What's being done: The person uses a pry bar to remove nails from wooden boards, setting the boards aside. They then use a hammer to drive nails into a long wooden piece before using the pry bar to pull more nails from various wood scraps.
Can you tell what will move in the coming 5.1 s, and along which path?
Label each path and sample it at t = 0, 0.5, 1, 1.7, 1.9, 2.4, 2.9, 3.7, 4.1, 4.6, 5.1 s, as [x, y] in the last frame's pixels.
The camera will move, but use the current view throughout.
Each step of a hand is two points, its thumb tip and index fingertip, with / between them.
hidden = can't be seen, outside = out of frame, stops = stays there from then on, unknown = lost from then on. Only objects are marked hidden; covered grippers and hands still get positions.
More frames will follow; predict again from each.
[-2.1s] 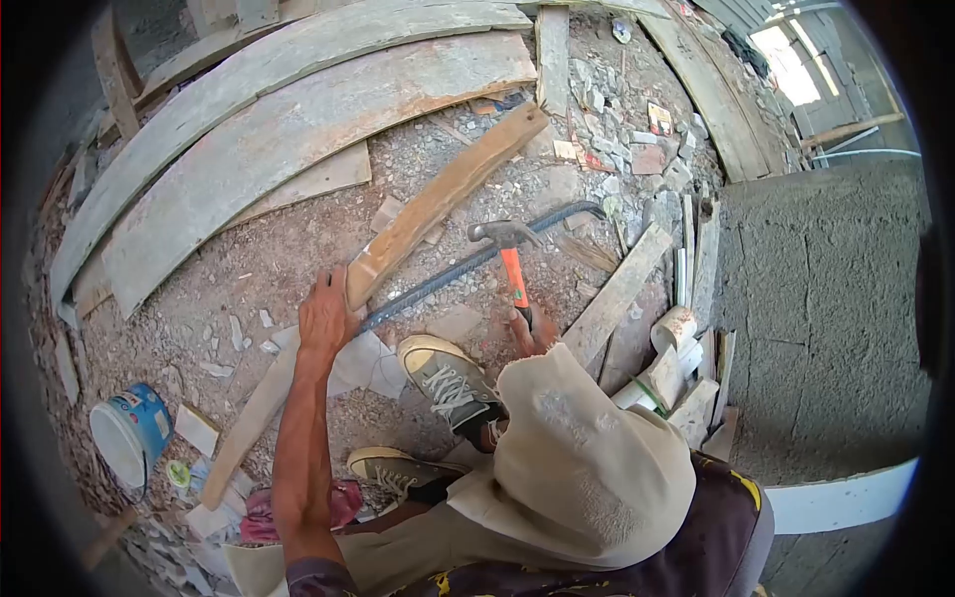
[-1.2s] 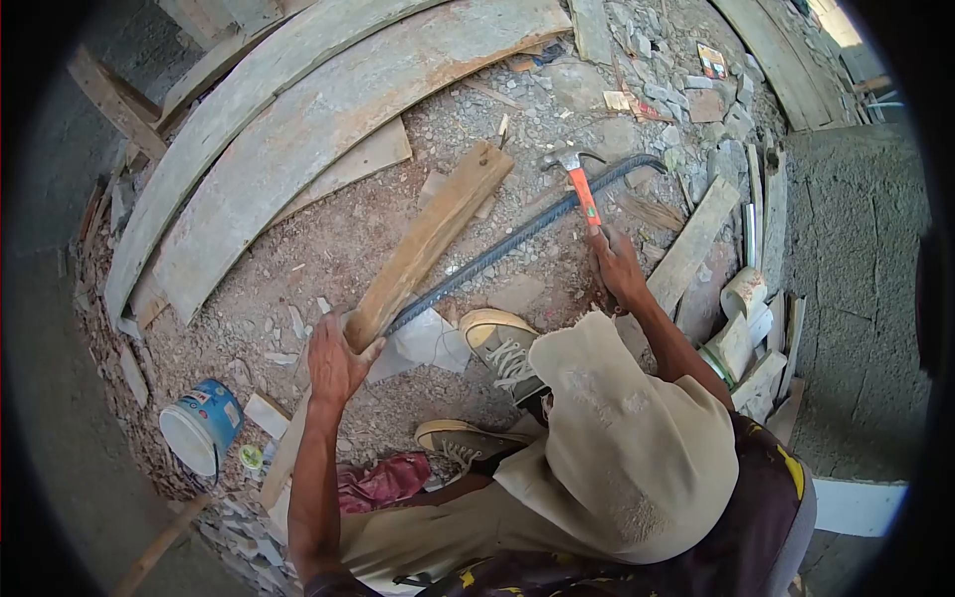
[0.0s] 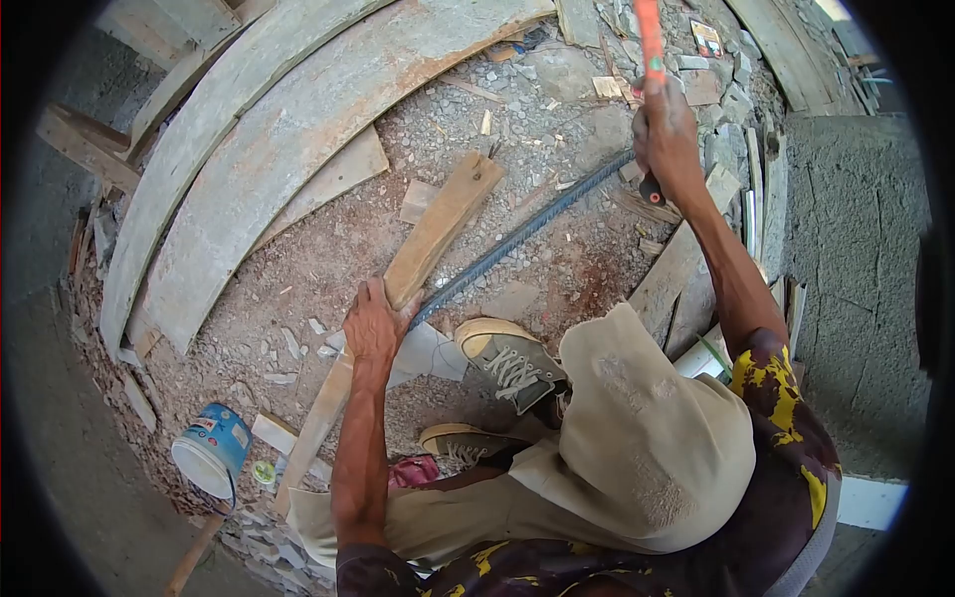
claw hammer with orange and black handle: [654, 67] [560, 149] [610, 100] [613, 142] [649, 126] [647, 120] [583, 187] [621, 132] [616, 131] [558, 172] [611, 110]
right hand: [627, 105]/[619, 110] [593, 137]/[593, 134] [624, 121]/[613, 136] [630, 160]/[618, 176] [653, 143]/[632, 161] [648, 138]/[628, 158] [614, 167]/[609, 198] [628, 147]/[621, 178] [613, 150]/[609, 183] [586, 175]/[593, 175] [622, 132]/[620, 161]

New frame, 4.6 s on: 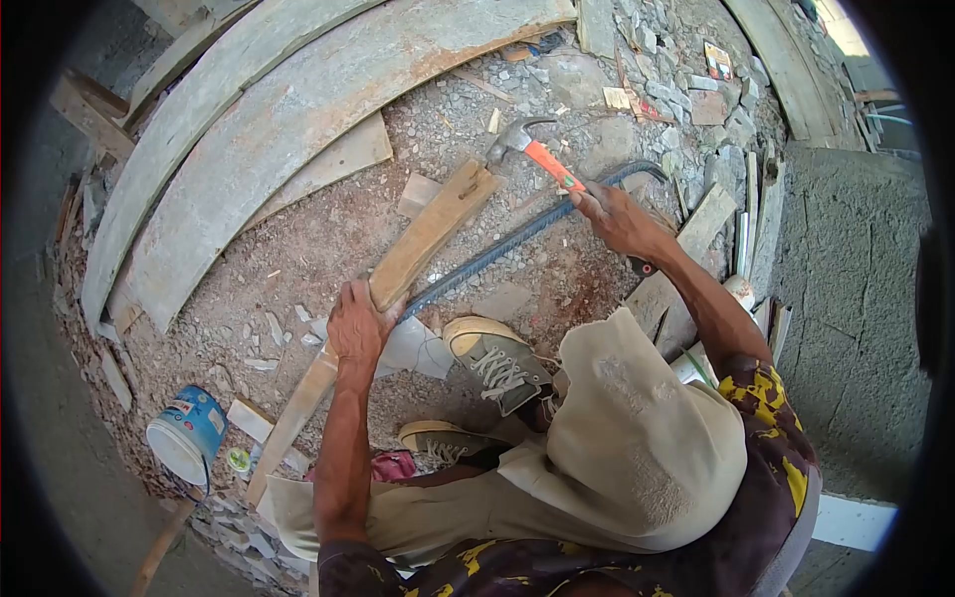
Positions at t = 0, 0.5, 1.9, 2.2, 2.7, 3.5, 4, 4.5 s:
long narrow brown wooden board: [380, 291] [385, 288] [384, 291] [384, 289] [386, 289] [386, 283] [363, 287] [354, 285]
claw hammer with orange and black handle: [566, 178] [623, 125] [610, 150] [597, 156] [559, 188] [602, 179] [580, 179] [555, 214]
left hand: [401, 298]/[364, 276] [402, 297]/[366, 278] [402, 305]/[366, 284] [403, 307]/[368, 291] [403, 299]/[368, 279] [405, 300]/[367, 283] [387, 310]/[356, 267] [371, 306]/[342, 269]
right hand: [594, 183]/[599, 184] [634, 145]/[628, 173] [621, 163]/[622, 204] [605, 183]/[613, 223] [583, 199]/[595, 213] [590, 196]/[599, 239] [595, 204]/[604, 199] [502, 270]/[502, 246]

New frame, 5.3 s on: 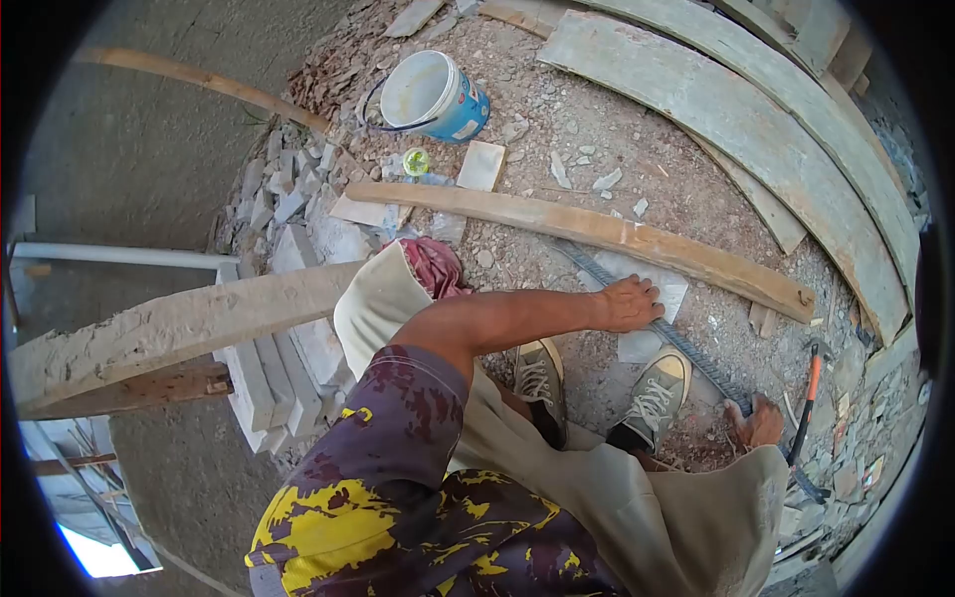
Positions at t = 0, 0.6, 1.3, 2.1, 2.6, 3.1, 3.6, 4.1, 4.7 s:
blue-grey rebar pry bar: [686, 348] [716, 375] [670, 359] [670, 361] [629, 220] hidden [624, 173] [617, 126] [667, 133]
small pale wood block: [764, 318] [764, 318] [800, 368] [814, 368] [814, 368] [814, 368] [814, 368] [759, 375] [845, 375]
left hand: [638, 317]/[645, 306] [634, 349]/[632, 322] [566, 333]/[576, 312] [562, 329]/[576, 308] [661, 308]/[687, 223] unknown
right hand: [730, 407]/[752, 400] [713, 378]/[734, 367] [785, 383]/[803, 384] [698, 399]/[725, 369] [710, 375]/[723, 362] [839, 340]/[837, 304] [737, 358]/[773, 340] [693, 353]/[719, 335] [791, 341]/[763, 336]

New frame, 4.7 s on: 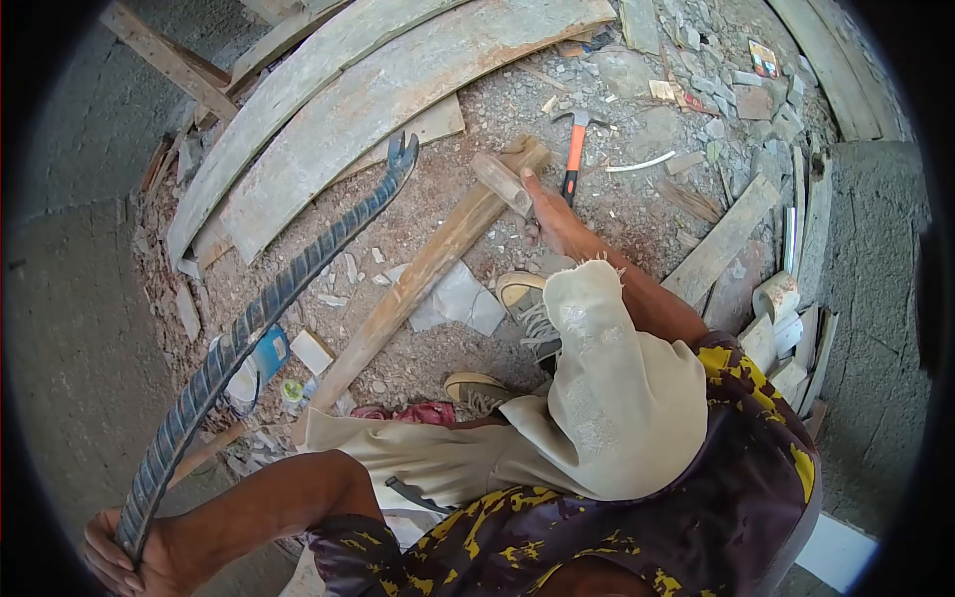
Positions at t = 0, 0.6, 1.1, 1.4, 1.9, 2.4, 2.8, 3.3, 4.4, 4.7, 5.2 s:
blue-grey rebar pry bar: [254, 321] [262, 306] [247, 303] [244, 260] [265, 150] [368, 34] [365, 58] [300, 238] [298, 271] [249, 236] [324, 280]
small pale wood block: [501, 182] [489, 193] [471, 168] [466, 173] [482, 179] [479, 172] [483, 168] [480, 172] [477, 184] [490, 179] [497, 179]
right hand: [526, 171]/[510, 201] [503, 195]/[496, 166] [479, 227]/[488, 193] [465, 209]/[485, 179] [489, 204]/[498, 181] [492, 203]/[500, 183] [495, 203]/[505, 181] [494, 211]/[507, 186] [488, 207]/[524, 175] [489, 202]/[524, 194] [495, 202]/[531, 189]

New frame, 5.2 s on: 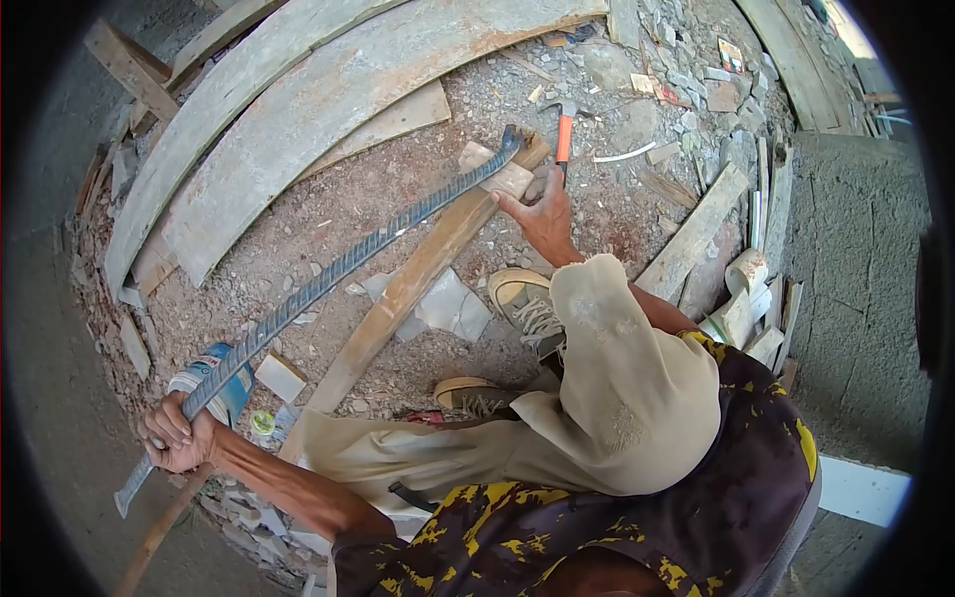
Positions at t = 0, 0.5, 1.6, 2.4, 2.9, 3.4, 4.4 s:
long narrow brown wooden board: [409, 287] [409, 287] [409, 287] [394, 289] [376, 298] [378, 290] [392, 269]
blue-grey rebar pry bar: [306, 298] [315, 314] [243, 424] [206, 443] [184, 511] [202, 458] [269, 238]
small pale wood block: [495, 172] [489, 171] [489, 171] [489, 171] [489, 171] [489, 171] [529, 199]
left hand: [146, 444]/[161, 447] [190, 438]/[202, 439] [183, 499]/[198, 496] unknown
right hand: [497, 196]/[534, 182] [525, 146]/[527, 128] [472, 148]/[473, 114] [502, 223]/[483, 194] [469, 200]/[449, 179] [463, 170]/[461, 145] [532, 226]/[552, 190]

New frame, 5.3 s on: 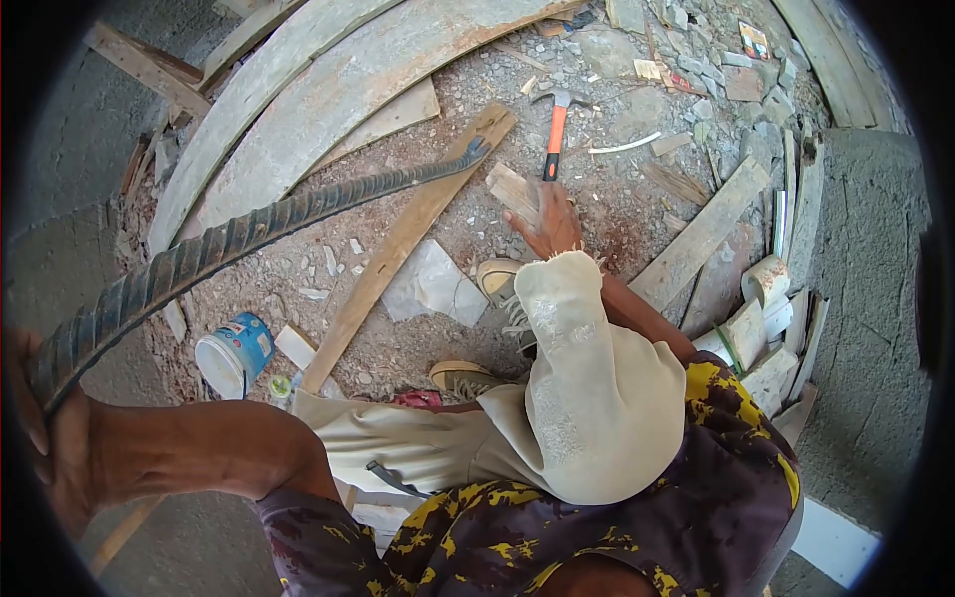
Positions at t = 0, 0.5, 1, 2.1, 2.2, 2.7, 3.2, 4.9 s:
blue-grey rebar pry bar: [224, 243] [248, 271] [287, 302] [366, 270] [394, 259] [386, 284] [324, 353] [702, 99]
small pale wood block: [513, 191] [512, 193] [507, 190] [473, 193] [475, 194] [465, 200] [465, 200] [441, 217]
right hand: [510, 216]/[534, 182] [509, 216]/[532, 183] [503, 216]/[528, 183] [479, 222]/[494, 178] [485, 207]/[498, 166] [486, 92]/[492, 93] [133, 380]/[133, 345] outside/[779, 0]

